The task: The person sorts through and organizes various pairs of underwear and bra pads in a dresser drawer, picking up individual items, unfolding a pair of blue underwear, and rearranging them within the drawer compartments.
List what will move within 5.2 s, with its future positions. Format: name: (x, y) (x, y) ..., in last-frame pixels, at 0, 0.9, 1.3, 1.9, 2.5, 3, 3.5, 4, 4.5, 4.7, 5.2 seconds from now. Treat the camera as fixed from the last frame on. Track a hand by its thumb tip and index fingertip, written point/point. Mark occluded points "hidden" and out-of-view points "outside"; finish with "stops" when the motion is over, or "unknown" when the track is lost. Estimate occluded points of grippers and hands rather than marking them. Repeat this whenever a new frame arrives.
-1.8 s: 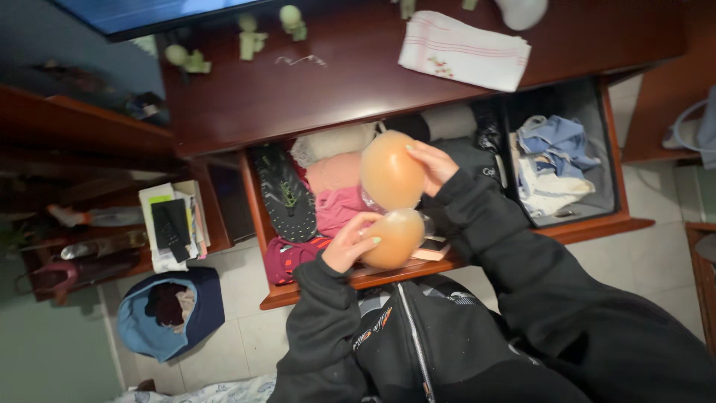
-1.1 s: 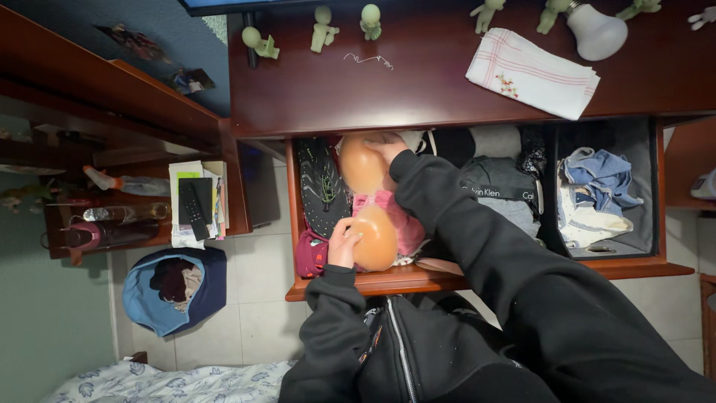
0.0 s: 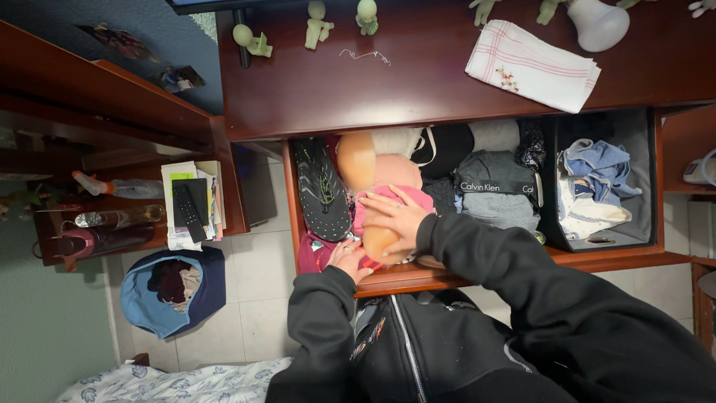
peach silicone bra pad: (381, 241) hidden hidden hidden (370, 205) stops
peach silicone bra pad: (356, 160) (357, 148) (359, 142) (357, 142) (366, 135) stops
white embroidered handkerchief: (531, 67) (531, 67) (531, 67) (531, 67) (535, 68) (500, 175) (524, 214) (601, 180) (519, 201) (512, 196) (500, 195)
left hand: (369, 272)/(368, 248) (379, 173)/(353, 143) (381, 160)/(365, 139) (385, 165)/(368, 144) (459, 182)/(455, 149) (497, 189)/(505, 164) (519, 211)/(535, 196) (502, 178)/(512, 168) (507, 213)/(523, 202) stops
right hand: (389, 255)/(363, 225) (390, 247)/(369, 218) (374, 236)/(360, 213) (386, 237)/(371, 215) (531, 123)/(543, 79) (535, 180)/(529, 169) (535, 226)/(525, 189) (613, 186)/(613, 177) (538, 219)/(537, 209) (518, 218)/(523, 203) (490, 210)/(504, 194)

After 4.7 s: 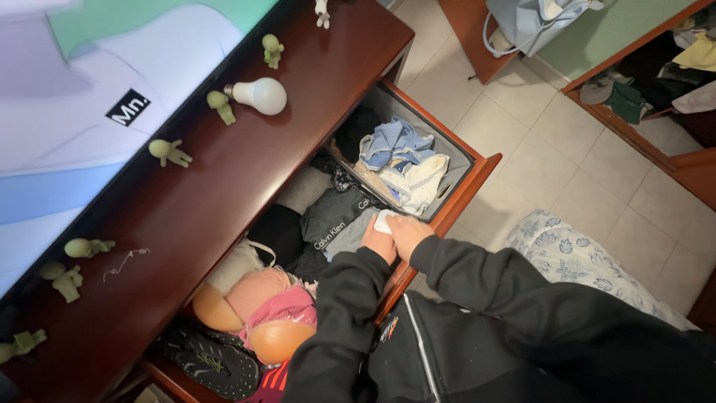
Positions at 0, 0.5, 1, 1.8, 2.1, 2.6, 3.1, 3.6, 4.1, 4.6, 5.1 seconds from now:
white embroidered handkerchief: (385, 222) (384, 221) (389, 216) (391, 216) (395, 214) (399, 215) (416, 222) stops
blue underwear: (395, 144) (395, 144) (395, 144) (395, 144) (395, 144) (395, 144) (395, 144) (395, 144) (437, 135) (447, 129) (440, 144)
left hand: (397, 238)/(400, 219) (397, 239)/(399, 220) (391, 239)/(394, 216) (391, 236)/(394, 221) (392, 236)/(393, 225) (390, 236)/(395, 220) (396, 201)/(396, 190) (414, 185)/(412, 174) (421, 165)/(425, 141) (439, 149)/(419, 122) (420, 145)/(414, 141)
right hand: (399, 238)/(393, 224) (390, 236)/(390, 213) (389, 238)/(390, 216) (394, 237)/(393, 230) (402, 234)/(398, 227) (401, 243)/(406, 242) (426, 202)/(424, 202) (455, 173)/(450, 173) (462, 162)/(449, 135) (461, 112)/(451, 110) (456, 119)/(445, 111)

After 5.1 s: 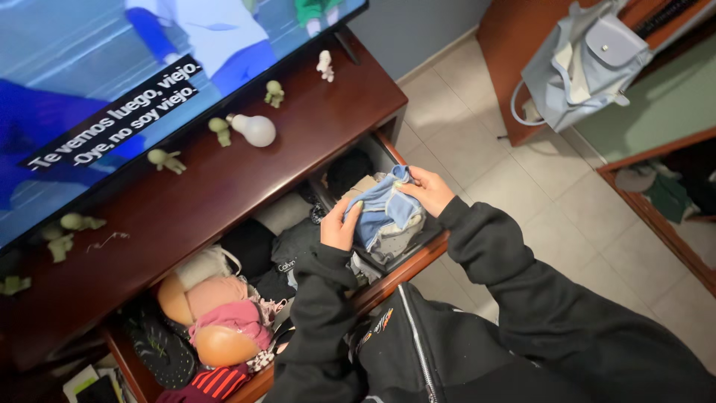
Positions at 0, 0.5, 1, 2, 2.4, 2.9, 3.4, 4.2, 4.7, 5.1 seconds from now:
blue underwear: (383, 206) (340, 206) (335, 229) (347, 236) (335, 222) (342, 217) (326, 221) (328, 238) (339, 232) (354, 224)
left hand: (359, 205)/(358, 199) (358, 241)/(335, 221) (317, 237)/(312, 231) (281, 241)/(270, 230) (339, 262)/(310, 224) (319, 254)/(311, 249) (255, 244)/(238, 237) (214, 295)/(223, 286) (237, 278)/(261, 268) (258, 280)/(267, 281)
right hand: (399, 186)/(392, 176) (345, 204)/(344, 204) (339, 200)/(331, 180) (365, 236)/(358, 239) (344, 247)/(327, 225) (344, 235)/(336, 201) (360, 230)/(359, 199) (400, 207)/(396, 202) (420, 199)/(393, 215) (427, 171)/(428, 179)

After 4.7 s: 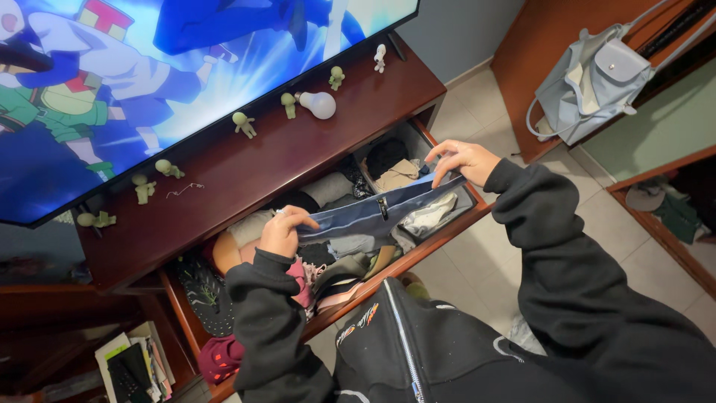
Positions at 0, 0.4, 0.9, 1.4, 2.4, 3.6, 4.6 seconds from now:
blue underwear: (375, 213) (393, 205) (404, 192) (396, 182) (385, 187) (357, 180) (363, 238)
left hand: (291, 229)/(313, 223) (307, 237)/(315, 239) (299, 244)/(298, 255) (349, 252)/(338, 250) (301, 241)/(297, 235) (263, 228)/(259, 225) (311, 293)/(304, 284)
right hand: (463, 173)/(438, 184) (468, 154)/(468, 161) (492, 127)/(505, 129) (478, 137)/(479, 134) (464, 134)/(458, 129) (437, 121)/(432, 117) (430, 212)/(422, 209)

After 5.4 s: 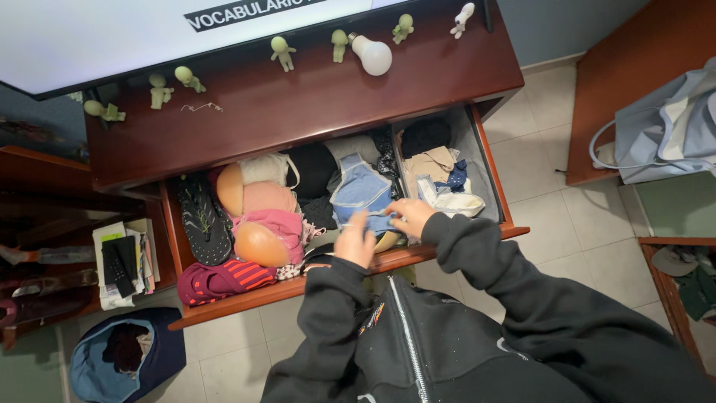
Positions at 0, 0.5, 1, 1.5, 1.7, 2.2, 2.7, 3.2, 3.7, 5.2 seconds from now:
blue underwear: (362, 196) (361, 201) (358, 202) (361, 200) (377, 192) (386, 206) (354, 166) (330, 112) (316, 97) (316, 97)
left hand: (362, 228)/(357, 212) (354, 228)/(334, 222) (360, 219)/(352, 228) (344, 196)/(354, 196) (338, 188)/(352, 195) (366, 202)/(368, 196) (329, 175)/(335, 167) (309, 130)/(291, 111) (291, 122)/(273, 103) (421, 189)/(425, 183)
right hand: (392, 224)/(386, 214) (371, 178)/(366, 157) (359, 175)/(356, 166) (371, 230)/(361, 192) (386, 193)/(375, 175) (389, 191)/(376, 181) (374, 173)/(363, 151) (351, 123)/(358, 99) (406, 128)/(399, 120) (434, 198)/(434, 200)

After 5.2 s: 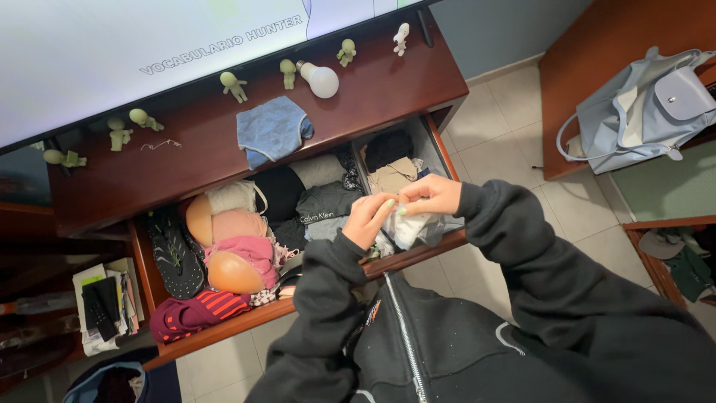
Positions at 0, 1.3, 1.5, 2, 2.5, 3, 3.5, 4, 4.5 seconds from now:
white underwear with pale blue trim: (407, 225) (397, 203) (390, 207) (367, 217) (343, 211) (332, 211) (325, 200) (339, 226) (328, 216)
left hand: (392, 204)/(395, 198) (375, 203)/(377, 176) (345, 211)/(339, 184) (262, 241)/(265, 226) (248, 257)/(268, 247) (233, 247)/(214, 263) (220, 240)/(210, 218) (252, 235)/(262, 233) (274, 211)/(280, 219)
right hand: (405, 211)/(406, 212) (387, 196)/(385, 184) (410, 174)/(398, 165) (437, 162)/(426, 167) (426, 164)/(413, 147) (427, 152)/(437, 139) (439, 148)/(435, 130) (404, 166)/(400, 163) (365, 174)/(372, 169)

